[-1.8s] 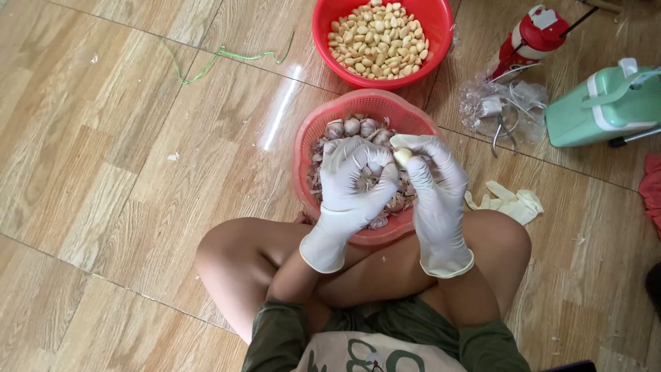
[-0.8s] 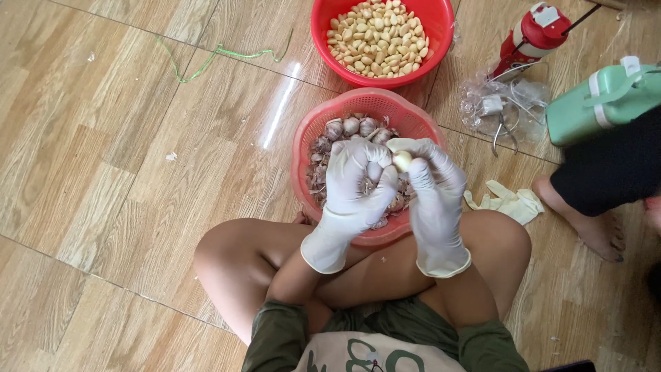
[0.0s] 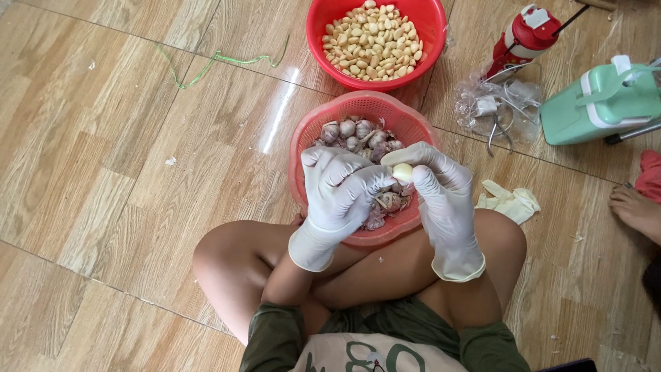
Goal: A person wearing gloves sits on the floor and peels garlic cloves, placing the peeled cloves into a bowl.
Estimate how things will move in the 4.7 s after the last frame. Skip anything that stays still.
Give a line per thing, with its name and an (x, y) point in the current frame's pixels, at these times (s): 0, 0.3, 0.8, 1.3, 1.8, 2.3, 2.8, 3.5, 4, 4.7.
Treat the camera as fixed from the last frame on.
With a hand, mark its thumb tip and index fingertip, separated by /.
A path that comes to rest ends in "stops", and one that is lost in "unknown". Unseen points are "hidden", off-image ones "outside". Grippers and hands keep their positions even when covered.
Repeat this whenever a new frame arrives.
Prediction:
pale garlic clove: (403, 173) (398, 173) (403, 169) (449, 137) (438, 158) (420, 164) (411, 170) (406, 194) (403, 212) (407, 212)
left hand: (382, 175)/(392, 171) (383, 170)/(389, 170) (396, 162)/(391, 172) (416, 170)/(408, 178) (365, 169)/(362, 168) (399, 181)/(403, 158) (401, 172)/(404, 172) (393, 201)/(401, 200) (397, 208)/(401, 205) (395, 224)/(407, 222)
right hand: (415, 161)/(392, 160) (408, 163)/(387, 162) (419, 159)/(396, 152) (461, 143)/(449, 138) (459, 152)/(430, 140) (436, 154)/(416, 144) (426, 155)/(406, 154) (426, 184)/(393, 183) (406, 219)/(385, 187) (403, 216)/(388, 194)

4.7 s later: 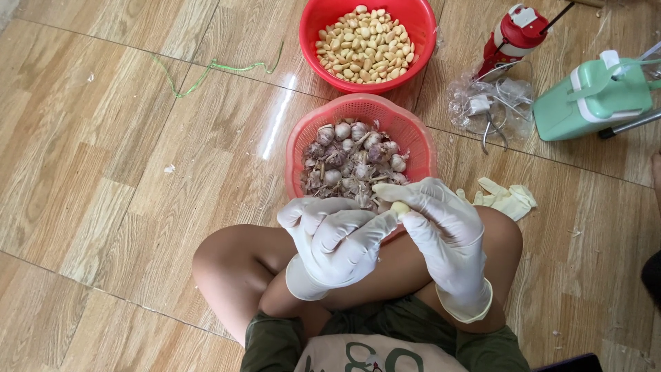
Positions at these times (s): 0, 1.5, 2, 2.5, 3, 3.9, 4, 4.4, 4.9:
pale garlic clove: (400, 209) (396, 195) (401, 193) (424, 181) (434, 178) (383, 158) (386, 155) (393, 160) (388, 168)
left hand: (389, 220)/(400, 218) (389, 196)/(386, 192) (392, 201)/(386, 202) (393, 204)/(391, 199) (398, 208)/(397, 195) (378, 163)/(375, 144) (381, 159)/(381, 144) (392, 178)/(388, 157) (384, 183)/(380, 175)
right hand: (396, 212)/(382, 192) (387, 204)/(392, 177) (413, 197)/(392, 182) (438, 184)/(420, 164) (447, 183)/(429, 157) (382, 159)/(378, 139) (383, 156)/(383, 134) (401, 156)/(381, 153) (396, 167)/(378, 158)

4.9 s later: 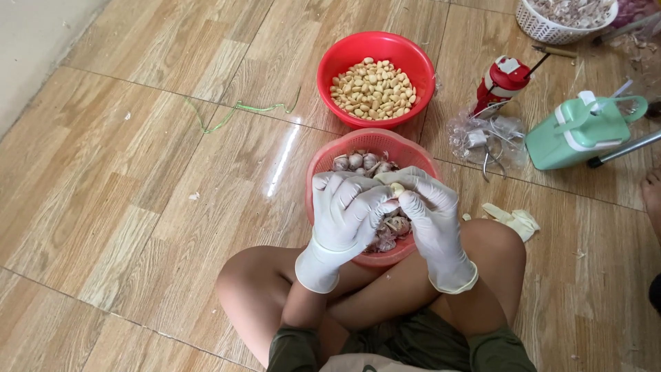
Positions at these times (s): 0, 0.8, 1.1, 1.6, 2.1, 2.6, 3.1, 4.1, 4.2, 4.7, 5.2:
pale garlic clove: (397, 190) (389, 192) (389, 194) (380, 200) (381, 200) (389, 193) (389, 189) (385, 197) (385, 198) (381, 206) (381, 206)
left hand: (395, 203)/(391, 196) (388, 202)/(385, 192) (388, 205)/(382, 194) (380, 208)/(371, 199) (382, 210)/(376, 205) (391, 203)/(381, 195) (388, 194)/(380, 185) (378, 200)/(375, 197) (376, 201)/(373, 199) (371, 207)/(370, 210) (372, 209)/(363, 217)
right hand: (404, 189)/(386, 182) (389, 193)/(383, 179) (388, 197)/(385, 181) (378, 201)/(374, 188) (383, 198)/(373, 194) (391, 192)/(383, 177) (390, 191)/(387, 178) (379, 205)/(386, 178) (377, 207)/(386, 179) (369, 215)/(382, 187) (378, 214)/(379, 189)

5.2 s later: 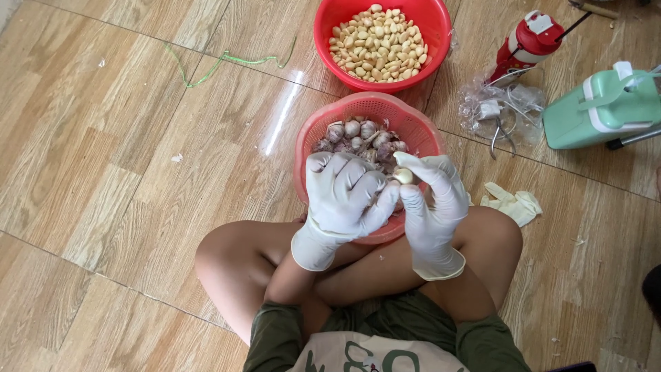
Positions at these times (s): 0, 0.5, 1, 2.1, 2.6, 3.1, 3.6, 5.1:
pale garlic clove: (403, 176) (409, 170) (408, 174) (413, 170) (407, 179) (406, 179) (406, 183) (426, 165)
left hand: (393, 179)/(380, 186) (403, 188)/(403, 173) (401, 187)/(403, 177) (409, 184)/(404, 173) (402, 184)/(404, 185) (407, 193)/(398, 179) (408, 193)/(402, 184) (411, 181)/(409, 185)
right hand: (399, 185)/(401, 156) (415, 171)/(393, 161) (408, 172)/(393, 163) (418, 169)/(404, 154) (411, 179)/(394, 170) (406, 173)/(396, 160) (409, 181)/(396, 161) (436, 164)/(420, 163)

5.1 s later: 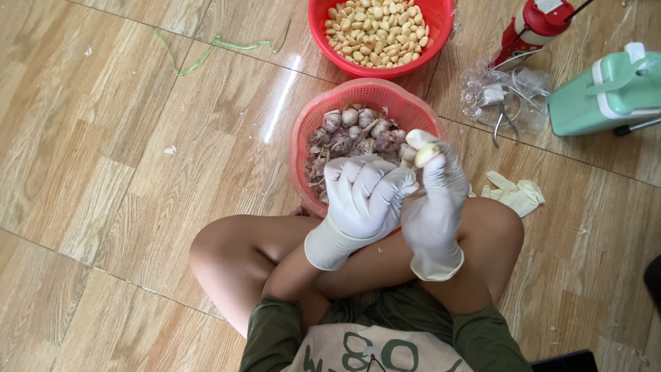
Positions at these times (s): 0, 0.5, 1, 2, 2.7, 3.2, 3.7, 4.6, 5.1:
pale garlic clove: (427, 155) (445, 136) (403, 156) (395, 162) (397, 165) (401, 164) (404, 162) (411, 156) (432, 143)
left hand: (410, 172)/(408, 176) (369, 161)/(368, 170) (392, 176)/(394, 156) (390, 168)/(386, 164) (391, 171)/(389, 165) (399, 163)/(393, 167) (398, 165)/(394, 165) (401, 161)/(398, 169) (376, 177)/(380, 172)
right hand: (437, 154)/(420, 153) (463, 139)/(442, 132) (404, 159)/(394, 134) (391, 168)/(390, 143) (393, 172)/(390, 143) (397, 175)/(395, 147) (399, 171)/(399, 146) (412, 158)/(396, 138) (450, 143)/(429, 123)

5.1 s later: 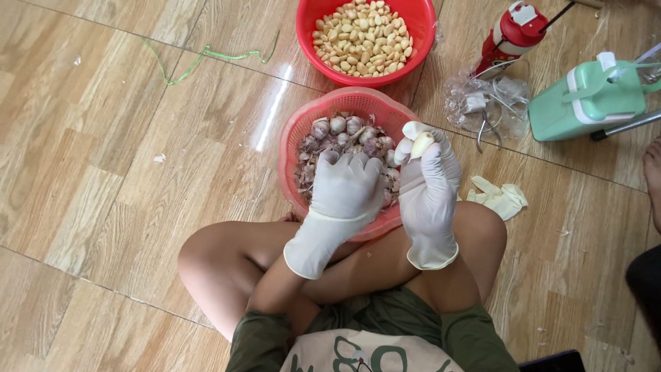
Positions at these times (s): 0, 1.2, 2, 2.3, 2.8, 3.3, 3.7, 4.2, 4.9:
pale garlic clove: (421, 145) (386, 154) (397, 155) (392, 160) (367, 175) hidden hidden hidden hidden
left hand: (367, 179)/(371, 174) (373, 156)/(369, 160) (355, 147)/(340, 160) (339, 151)/(349, 136) (352, 169)/(356, 126) (353, 142)/(325, 89) (345, 155)/(332, 137) (354, 159)/(348, 129) (252, 277)/(235, 244)
right hand: (439, 144)/(418, 126) (394, 152)/(381, 136) (407, 147)/(384, 141) (397, 162)/(383, 147) (357, 177)/(363, 162) (382, 121)/(402, 79) (371, 175)/(369, 143) (361, 149)/(368, 119) (421, 161)/(440, 138)

